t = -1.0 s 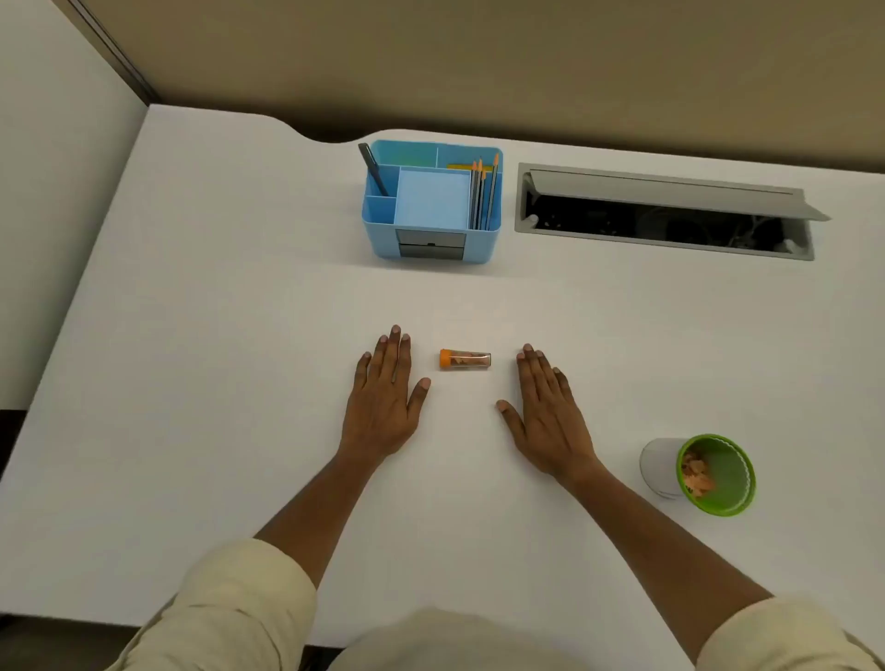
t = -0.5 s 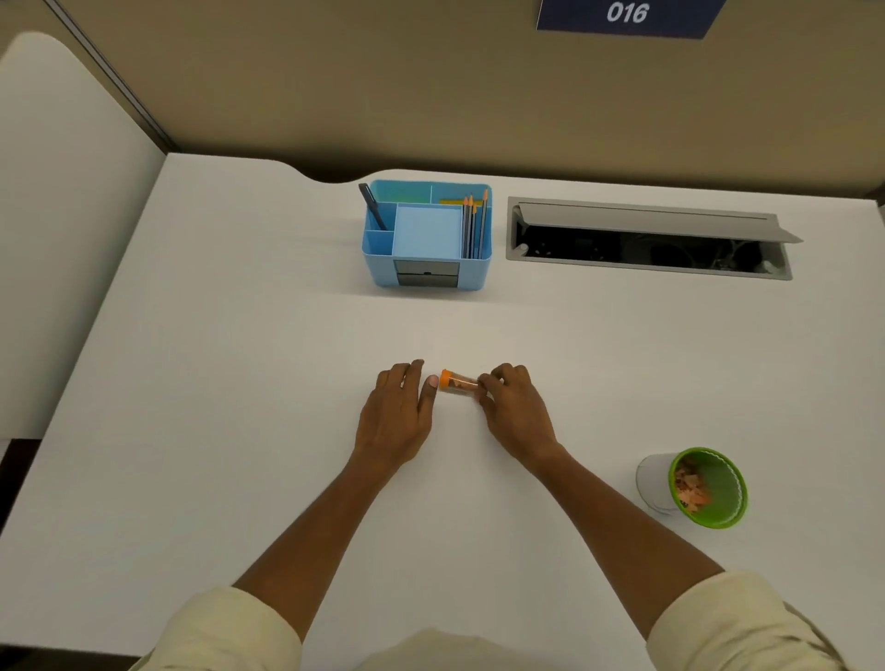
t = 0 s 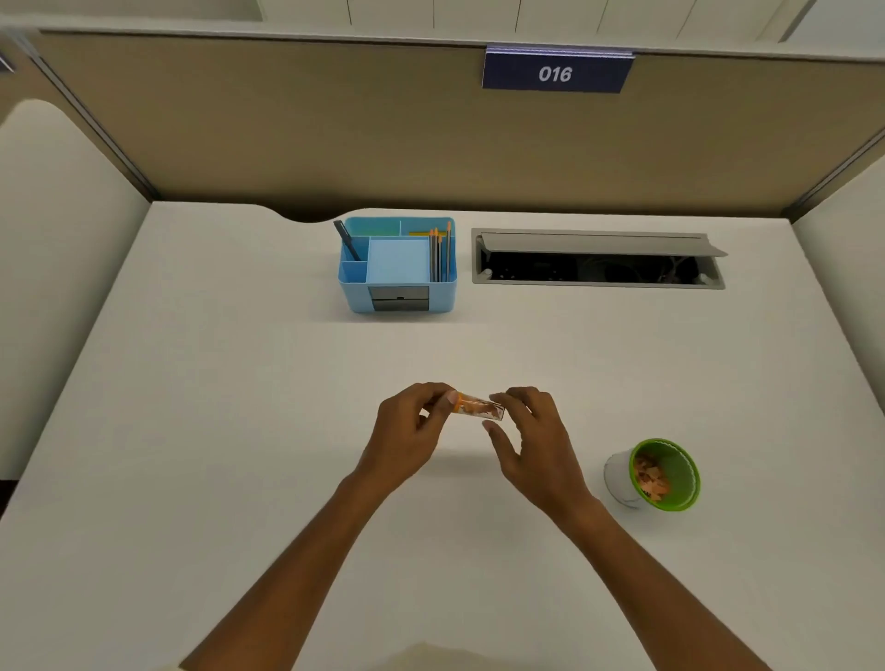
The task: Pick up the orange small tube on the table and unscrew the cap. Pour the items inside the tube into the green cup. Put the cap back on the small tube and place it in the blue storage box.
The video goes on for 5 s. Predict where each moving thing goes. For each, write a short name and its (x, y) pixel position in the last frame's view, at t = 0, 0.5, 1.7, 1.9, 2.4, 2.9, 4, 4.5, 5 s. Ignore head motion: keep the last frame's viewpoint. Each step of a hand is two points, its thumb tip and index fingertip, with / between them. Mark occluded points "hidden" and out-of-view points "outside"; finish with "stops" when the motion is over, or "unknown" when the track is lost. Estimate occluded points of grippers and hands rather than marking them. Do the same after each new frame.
small clear plastic tube: (481, 408) (495, 448) (693, 473) (710, 485) (702, 477) (704, 477) (526, 434) (506, 440) (496, 414)
orange tube cap: (455, 401) (523, 435) (555, 446) (552, 450) (547, 447) (550, 441) (482, 434) (462, 440) (454, 410)
left hand: (449, 393)/(456, 397) (528, 436)/(537, 433) (544, 436)/(560, 438) (541, 441)/(558, 446) (536, 437)/(553, 443) (538, 432)/(556, 437) (481, 432)/(487, 409) (452, 429)/(465, 425) (450, 399)/(461, 395)
right hand: (489, 425)/(493, 398) (523, 453)/(511, 428) (677, 482)/(682, 458) (707, 495)/(746, 433) (691, 486)/(711, 442) (695, 482)/(708, 468) (522, 447)/(520, 414) (489, 453)/(483, 416) (478, 427)/(476, 392)

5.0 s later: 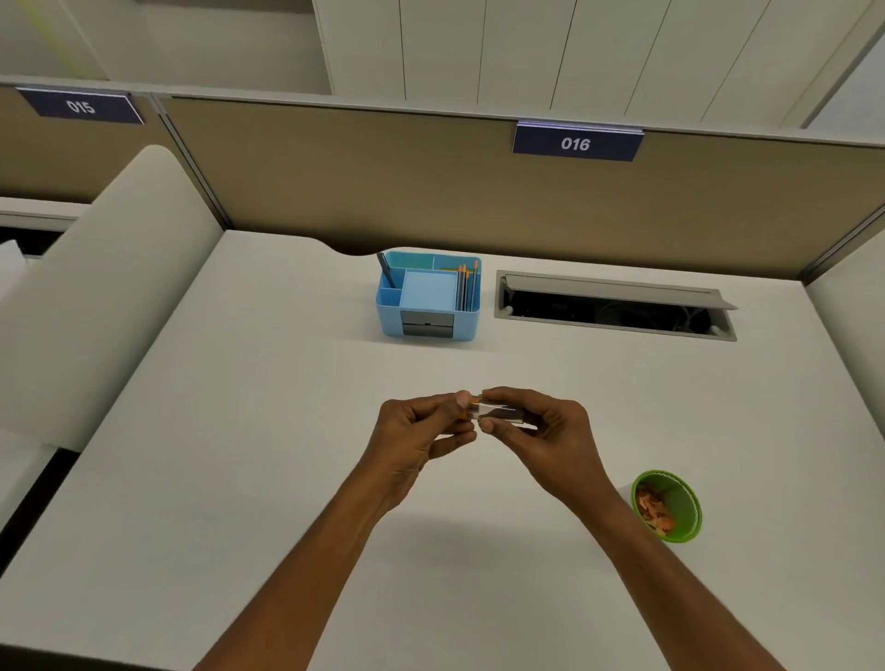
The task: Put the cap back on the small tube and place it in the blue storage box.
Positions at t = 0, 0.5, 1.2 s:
small clear plastic tube: (502, 412) (474, 355) (438, 293)
orange tube cap: (466, 405) (447, 350) (418, 291)
left hand: (464, 394)/(473, 395) (438, 342)/(443, 339) (406, 378)/(388, 351)
right hand: (486, 423)/(487, 393) (491, 367)/(488, 345) (450, 296)/(456, 285)

